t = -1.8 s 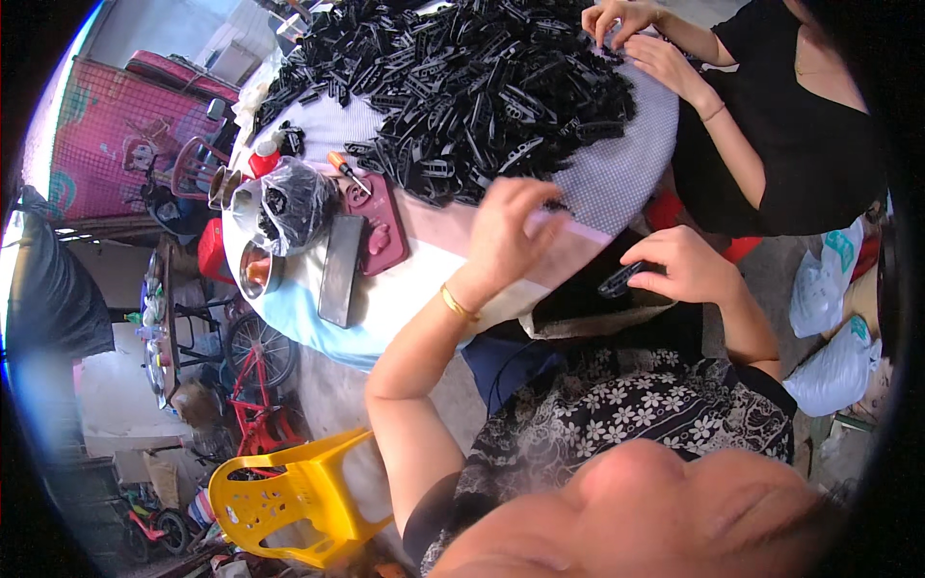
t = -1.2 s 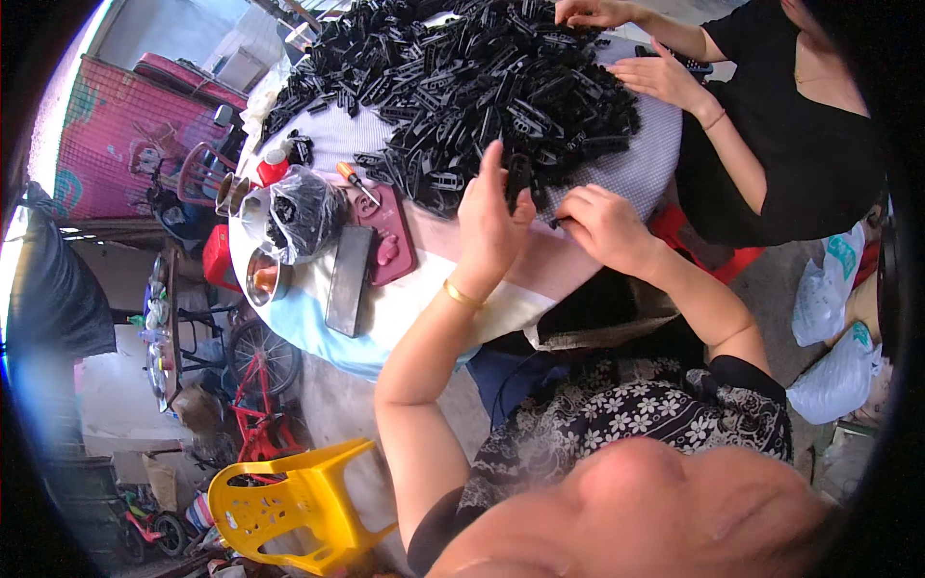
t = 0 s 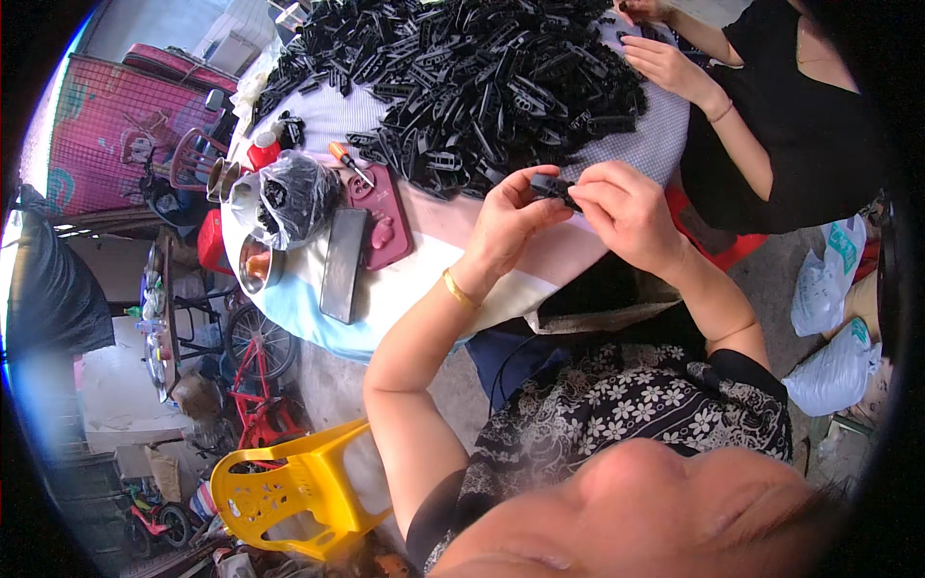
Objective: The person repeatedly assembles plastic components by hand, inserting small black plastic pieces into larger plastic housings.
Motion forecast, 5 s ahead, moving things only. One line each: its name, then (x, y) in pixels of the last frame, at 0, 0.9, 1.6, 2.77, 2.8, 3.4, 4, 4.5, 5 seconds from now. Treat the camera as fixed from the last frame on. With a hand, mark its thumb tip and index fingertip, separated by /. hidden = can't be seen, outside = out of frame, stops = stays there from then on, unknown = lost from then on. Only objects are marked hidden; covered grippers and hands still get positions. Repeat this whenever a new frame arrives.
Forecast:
black plastic clip housing: (554, 188) (570, 209) (624, 265) hidden hidden hidden hidden hidden hidden
black plastic clip housing: hidden hidden hidden (553, 191) (552, 191) (553, 187) (553, 215) (589, 224) hidden
left hand: (555, 200)/(555, 171) (572, 214)/(583, 203) (542, 183)/(521, 143) (556, 203)/(560, 178) (556, 202)/(560, 177) (547, 177)/(558, 164) (549, 186)/(569, 197) (586, 249)/(586, 208) (469, 184)/(482, 151)
right hand: (586, 201)/(583, 192) (598, 219)/(591, 207) (635, 266)/(625, 244) (584, 193)/(586, 185) (583, 194)/(586, 187) (583, 190)/(580, 180) (592, 213)/(579, 204) (596, 232)/(595, 204) (610, 216)/(608, 204)

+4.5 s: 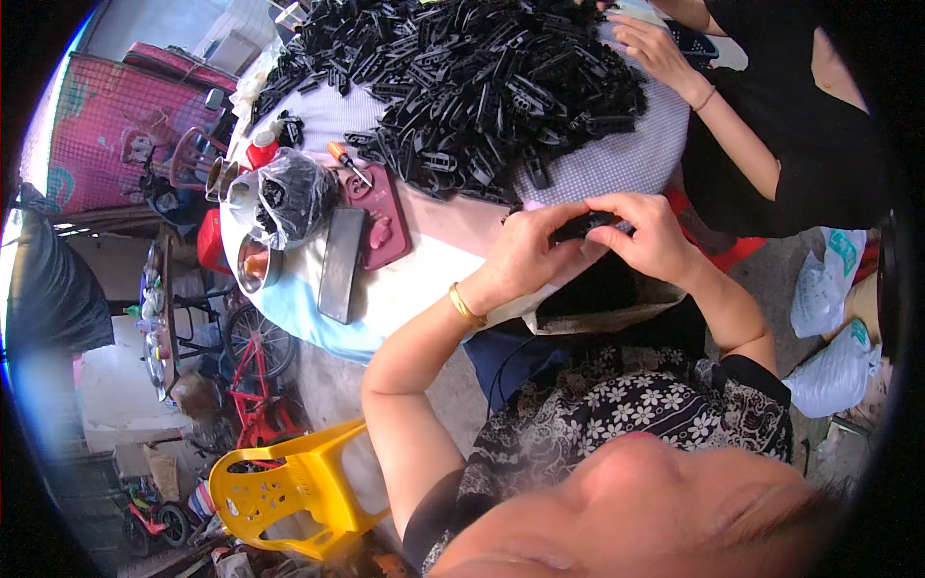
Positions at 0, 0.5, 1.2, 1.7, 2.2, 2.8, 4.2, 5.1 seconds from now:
black plastic clip housing: hidden hidden (518, 169) (548, 193) (544, 186) (548, 188) (575, 224) hidden
left hand: (584, 251)/(583, 210) (467, 185)/(479, 152) (513, 166)/(510, 158) (546, 199)/(546, 170) (551, 196)/(549, 170) (549, 192)/(552, 168) (573, 244)/(578, 209) (487, 195)/(487, 175)
right hand: (594, 233)/(592, 205) (608, 217)/(606, 205) (581, 158)/(582, 143) (582, 186)/(578, 177) (583, 202)/(574, 194) (580, 194)/(578, 184) (595, 233)/(588, 206) (575, 166)/(576, 152)

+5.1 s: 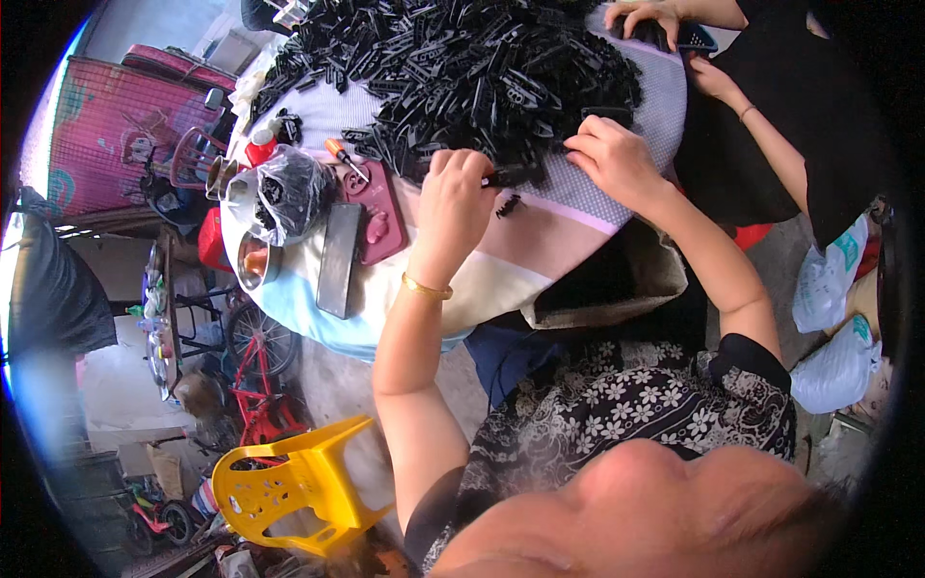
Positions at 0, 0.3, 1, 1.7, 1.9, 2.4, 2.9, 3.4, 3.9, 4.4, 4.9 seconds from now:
black plastic clip housing: (506, 176) (533, 187) (545, 192) (588, 217) (612, 266) hidden hidden hidden hidden hidden hidden
black plastic clip housing: (433, 156) (433, 156) (433, 156) (433, 156) (431, 153) (427, 146) (509, 161) (520, 174) (528, 186) (544, 209) (570, 217)
small black plastic insert: (507, 205) (507, 205) (507, 205) (507, 205) (507, 205) (502, 208) (540, 178) hidden hidden hidden hidden
left hand: (485, 188)/(484, 168) (540, 197)/(532, 178) (555, 206)/(551, 182) (576, 231)/(568, 195) (443, 160)/(450, 132) (425, 156)/(428, 131) (496, 169)/(498, 141) (529, 185)/(523, 155) (510, 157)/(540, 158) (540, 186)/(559, 191) (565, 238)/(570, 200)
right hand: (574, 158)/(574, 145) (591, 159)/(594, 153) (586, 205)/(575, 191) (600, 234)/(592, 205) (624, 275)/(617, 247) (514, 210)/(511, 197) (553, 188)/(551, 168) (547, 176)/(548, 164) (560, 178)/(556, 162) (570, 199)/(563, 185) (587, 224)/(579, 193)

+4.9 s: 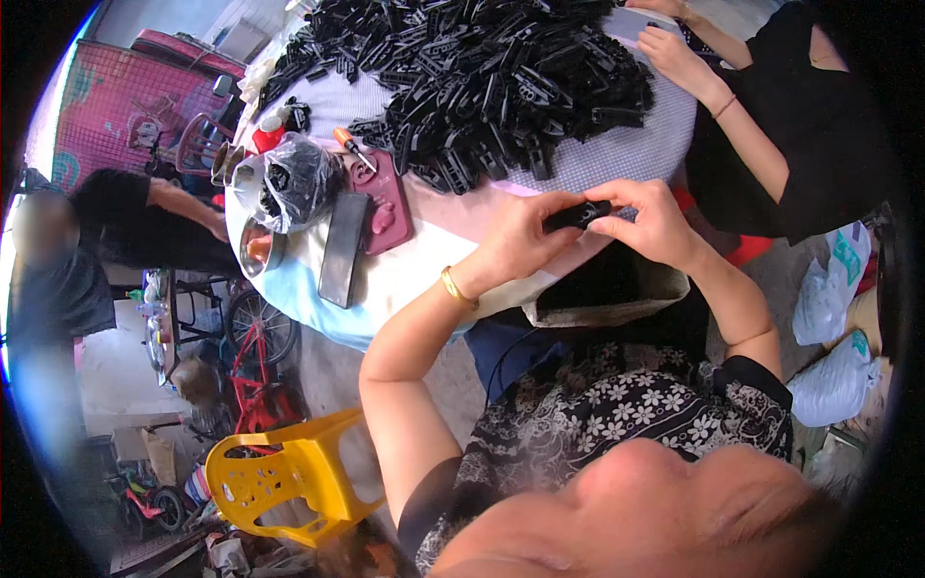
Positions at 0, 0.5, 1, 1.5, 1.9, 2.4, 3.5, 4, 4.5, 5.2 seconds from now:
black plastic clip housing: hidden hidden (477, 164) (529, 158) (543, 183) (547, 204) (559, 180) (563, 184) (630, 250) hidden
left hand: (572, 236)/(579, 199) (483, 162)/(435, 140) (487, 178)/(474, 142) (500, 144)/(524, 145) (528, 161)/(561, 167) (539, 182)/(567, 178) (554, 188)/(557, 160) (565, 197)/(557, 163) (438, 136)/(403, 132) (550, 183)/(541, 159)
right hand: (595, 223)/(588, 192) (624, 254)/(620, 234) (582, 143)/(583, 130) (587, 154)/(588, 139) (576, 163)/(574, 155) (581, 194)/(570, 187) (587, 188)/(585, 179) (579, 198)/(574, 176) (643, 259)/(632, 238) (605, 156)/(604, 139)

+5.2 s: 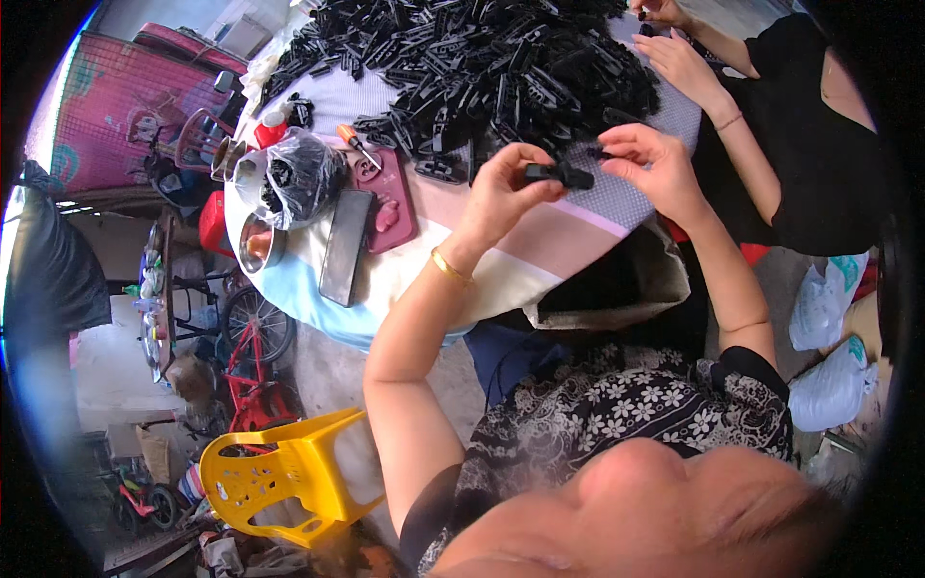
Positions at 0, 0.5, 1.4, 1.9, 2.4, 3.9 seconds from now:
black plastic clip housing: (558, 175) (558, 182) (559, 209) (579, 206) hidden hidden
black plastic clip housing: (439, 171) (439, 171) (439, 171) (439, 171) (439, 171) (489, 174)
small black plastic insert: (597, 153) (574, 182) hidden hidden hidden hidden
left hand: (556, 185)/(547, 161) (566, 194)/(563, 171) (558, 174)/(573, 199) (573, 226)/(578, 193) (594, 287)/(623, 258) (479, 187)/(477, 158)
right hand: (610, 159)/(610, 143) (591, 186)/(588, 182) (598, 206)/(584, 197) (598, 220)/(591, 190) (847, 434)/(775, 409) (607, 135)/(607, 122)

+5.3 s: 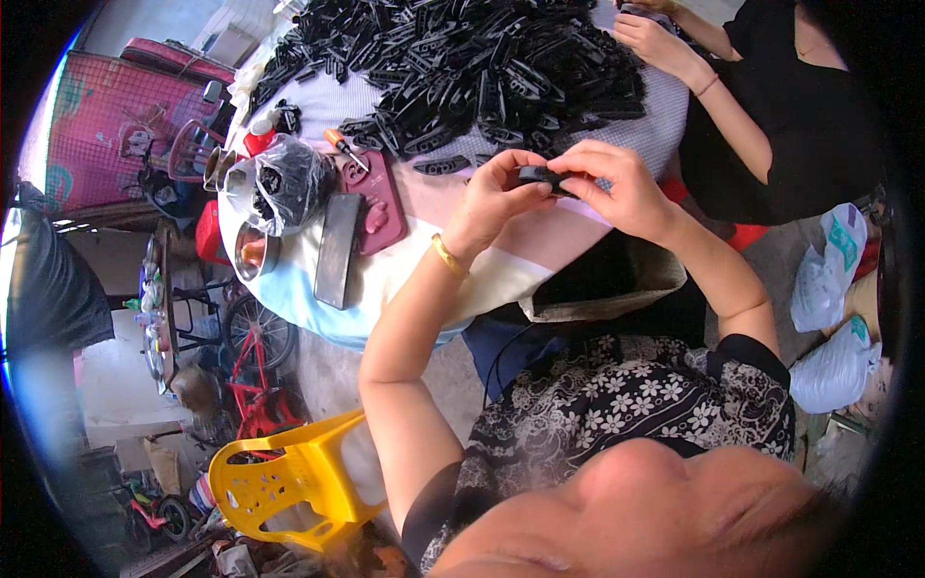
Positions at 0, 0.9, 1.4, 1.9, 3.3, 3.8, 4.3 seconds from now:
black plastic clip housing: (546, 179) (540, 184) (542, 203) (556, 207) hidden hidden hidden
black plastic clip housing: hidden hidden hidden hidden (500, 154) (549, 185) (537, 176)
small black plastic insert: hidden hidden hidden hidden hidden (582, 144) (554, 173)
left hand: (542, 186)/(541, 161) (525, 160)/(544, 145) (542, 175)/(558, 189) (536, 164)/(567, 186) (510, 163)/(496, 134) (553, 193)/(550, 162) (558, 192)/(548, 163)
right hand: (564, 182)/(558, 167) (571, 177)/(571, 164) (567, 201)/(562, 186) (580, 192)/(580, 181) (593, 136)/(592, 123) (587, 152)/(594, 137) (577, 190)/(570, 181)

